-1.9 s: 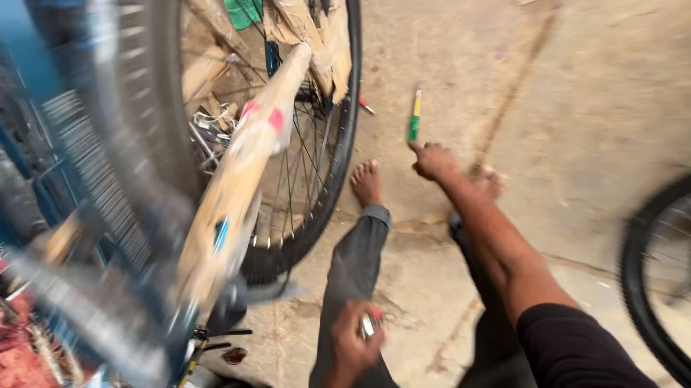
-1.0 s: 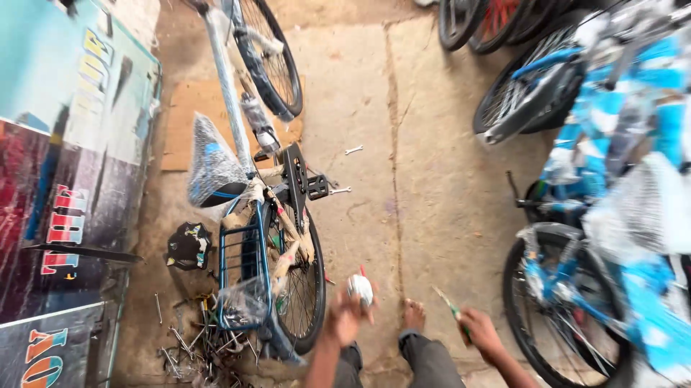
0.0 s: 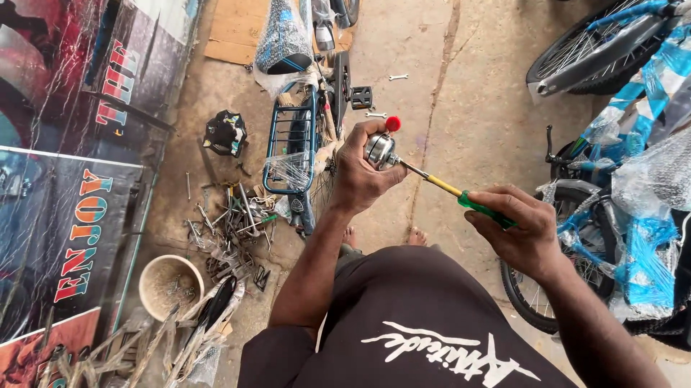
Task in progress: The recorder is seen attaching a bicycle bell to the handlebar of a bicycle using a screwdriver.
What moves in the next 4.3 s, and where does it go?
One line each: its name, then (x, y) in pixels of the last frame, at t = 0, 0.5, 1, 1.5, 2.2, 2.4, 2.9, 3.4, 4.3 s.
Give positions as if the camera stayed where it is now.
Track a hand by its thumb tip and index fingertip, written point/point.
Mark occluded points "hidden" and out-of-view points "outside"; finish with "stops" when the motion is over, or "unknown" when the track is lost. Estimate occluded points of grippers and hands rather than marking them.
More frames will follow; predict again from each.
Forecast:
green and yellow screwdriver: (459, 194) (465, 195) (467, 158) (455, 131) (450, 94) (459, 97) (491, 106) (520, 105) (520, 98)
chrome bicycle bell with red lever: (379, 151) (382, 154) (370, 148) (414, 125) (408, 106) (409, 114) (439, 96) (462, 102) (466, 100)
left hand: (407, 167)/(389, 127) (407, 172)/(391, 132) (390, 160)/(377, 123) (424, 148)/(400, 98) (389, 127)/(400, 85) (378, 113)/(411, 93) (431, 106)/(440, 86) (455, 108)/(459, 85) (474, 101)/(479, 82)
right hand: (468, 218)/(470, 194) (484, 208)/(482, 192) (483, 183)/(457, 169) (439, 132)/(436, 130) (419, 102)/(420, 102) (427, 108)/(429, 107) (467, 103)/(467, 97) (486, 99)/(482, 93) (483, 93)/(480, 96)

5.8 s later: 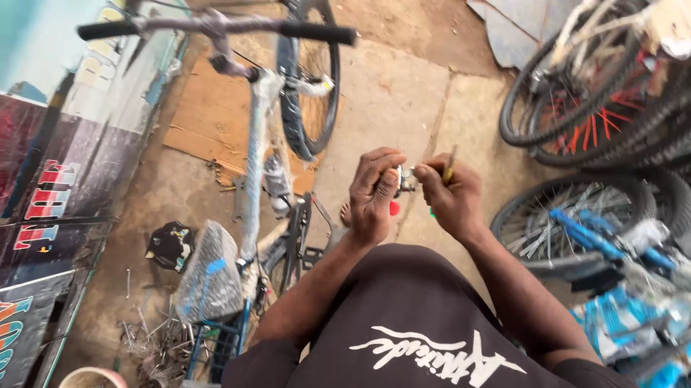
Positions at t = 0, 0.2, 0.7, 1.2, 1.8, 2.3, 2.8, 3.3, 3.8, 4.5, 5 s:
green and yellow screwdriver: (446, 177) (441, 134) (399, 78) (395, 79) (375, 77) (376, 68) (369, 81) (371, 82) (377, 71) stops
chrome bicycle bell with red lever: (401, 180) (385, 140) (352, 105) (346, 89) (329, 103) (333, 114) (333, 116) (335, 113) (336, 104) (341, 105) (344, 94)
left hand: (393, 172)/(401, 157) (378, 142)/(386, 114) (324, 89)/(358, 93) (324, 97)/(354, 92) (333, 92)/(309, 86) (344, 112)/(326, 96) (347, 109)/(323, 91) (350, 103)/(323, 86) (351, 99)/(328, 81) (356, 97)/(330, 79) (344, 85)/(332, 75)
right hand: (419, 165)/(420, 174) (417, 127)/(413, 136) (380, 85)/(371, 78) (371, 81)/(371, 76) (359, 93)/(356, 92) (360, 73)/(356, 78) (348, 88)/(350, 98) (350, 90)/(349, 96) (355, 86)/(353, 88) (359, 80)/(357, 85) (365, 74)/(343, 75)

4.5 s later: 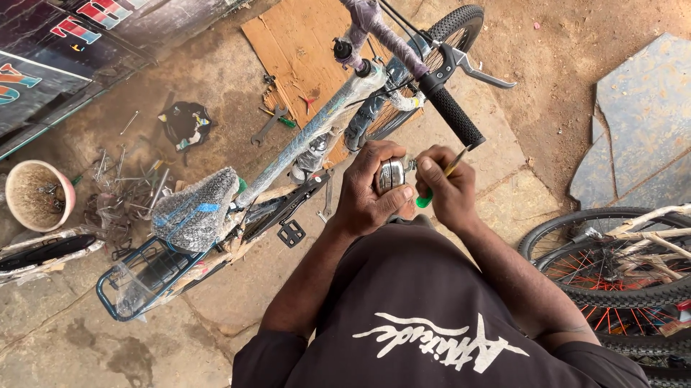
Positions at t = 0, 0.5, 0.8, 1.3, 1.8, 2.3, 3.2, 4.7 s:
green and yellow screwdriver: (445, 174) (443, 175) (461, 133) (461, 106) (463, 113) (458, 114) (459, 103) (448, 100)
chrome bicycle bell with red lever: (391, 175) (401, 173) (436, 167) (442, 104) (432, 122) (429, 115) (427, 108) (420, 99)
blue bicycle with rear rack and wrapped frame: (289, 156) (289, 156) (289, 156) (303, 128) (289, 113) (295, 84) (306, 88) (319, 99)
left hand: (406, 188)/(401, 151) (403, 179)/(406, 148) (456, 189)/(429, 125) (393, 94)/(406, 79) (385, 103)/(379, 95) (395, 103)/(398, 96) (398, 107)/(402, 93) (329, 79)/(323, 76)
right hand: (427, 164)/(422, 165) (434, 173)/(418, 148) (458, 150)/(416, 143) (480, 83)/(443, 78) (428, 95)/(434, 103) (458, 95)/(436, 100) (460, 82)/(434, 86) (449, 80)/(423, 89)

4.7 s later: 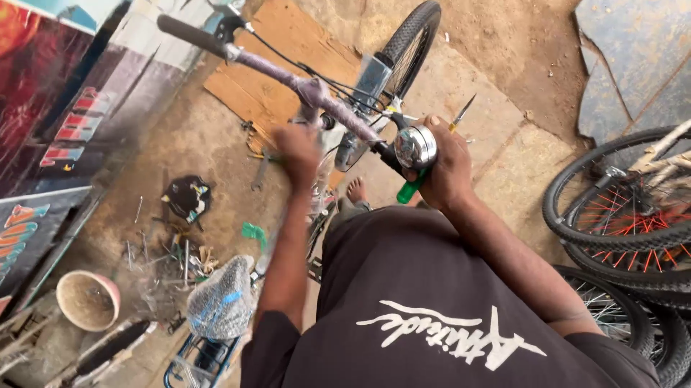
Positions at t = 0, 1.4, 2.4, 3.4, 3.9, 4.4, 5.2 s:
green and yellow screwdriver: (443, 140) (439, 152) (350, 171) (417, 185) (419, 160) (425, 146) (418, 140)
chrome bicycle bell with red lever: (415, 147) (412, 159) (349, 210) (352, 221) (331, 98) (336, 67) (352, 63)
blue bicycle with rear rack and wrapped frame: (320, 183) (283, 198) (276, 199) (276, 199) (265, 199) (271, 191) (283, 182)
left hand: (317, 136)/(311, 136) (355, 109)/(365, 131) (345, 184)/(359, 178) (352, 202)/(372, 196) (315, 66)/(325, 63) (322, 42)/(327, 24) (336, 34)/(345, 20)
right hand: (438, 122)/(414, 135) (428, 142)/(408, 150) (344, 179)/(350, 172) (420, 203)/(426, 176) (441, 181)/(429, 165) (431, 160)/(432, 136) (428, 142)/(426, 133)

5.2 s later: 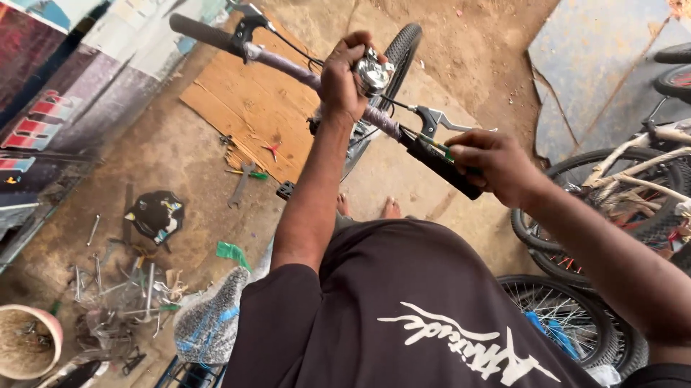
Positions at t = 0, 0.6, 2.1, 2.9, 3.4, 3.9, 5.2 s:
green and yellow screwdriver: (443, 149) (413, 172) (417, 154) (408, 136) (401, 174) hidden (463, 107)
blue bicycle with rear rack and wrapped frame: (302, 194) (302, 193) (328, 194) (354, 175) (348, 173) (331, 191) (325, 222)
scrap of clear plastic wrap: hidden hidden hidden (405, 108) (414, 123) (481, 17) hidden
left hand: (358, 46)/(367, 33) (367, 49)/(376, 38) (345, 42)/(351, 30) (358, 32)/(367, 18) (363, 38)/(369, 25) (366, 52)/(374, 40) (355, 61)/(360, 45)
right hand: (454, 150)/(448, 142) (419, 170)/(402, 180) (419, 119)/(407, 120) (422, 84)/(427, 104) (414, 132)/(414, 141) (479, 45)/(487, 24) (429, 131)/(417, 127)

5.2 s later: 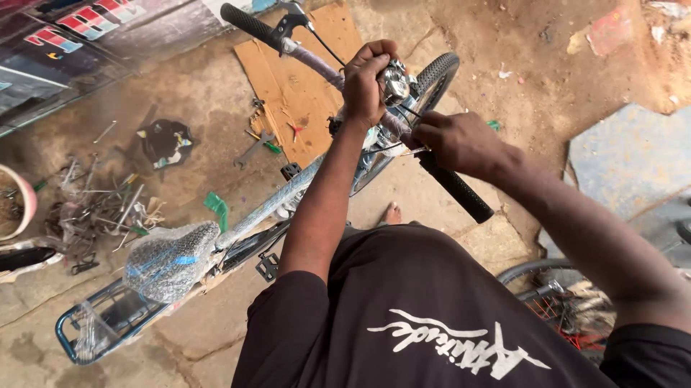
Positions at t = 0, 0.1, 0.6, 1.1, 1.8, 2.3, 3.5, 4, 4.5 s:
green and yellow screwdriver: (459, 138) (441, 146) (474, 108) (460, 121) (462, 153) (463, 179) (459, 191) (460, 194) (474, 183)
chrome bicycle bell with red lever: (394, 83) (395, 83) (406, 84) (402, 94) (476, 98) (445, 147) (453, 155) (449, 162) (463, 145)
blue bicycle with rear rack and wrapped frame: (292, 189) (290, 191) (282, 188) (282, 199) (301, 196) (297, 197) (277, 179) (290, 192) (301, 195)
left hand: (384, 57)/(393, 44) (385, 58)/(393, 47) (394, 55)/(404, 43) (386, 69)/(393, 56) (415, 143)/(404, 144) (371, 142)/(371, 155) (404, 136)/(408, 148) (416, 142)/(401, 136) (349, 184)/(346, 182)
right hand: (420, 147)/(411, 138) (421, 146)/(412, 141) (422, 123)/(432, 123) (436, 77)/(435, 65) (455, 112)/(469, 84) (427, 169)/(454, 123) (432, 166)/(469, 135) (431, 171)/(465, 136) (435, 160)/(481, 122)

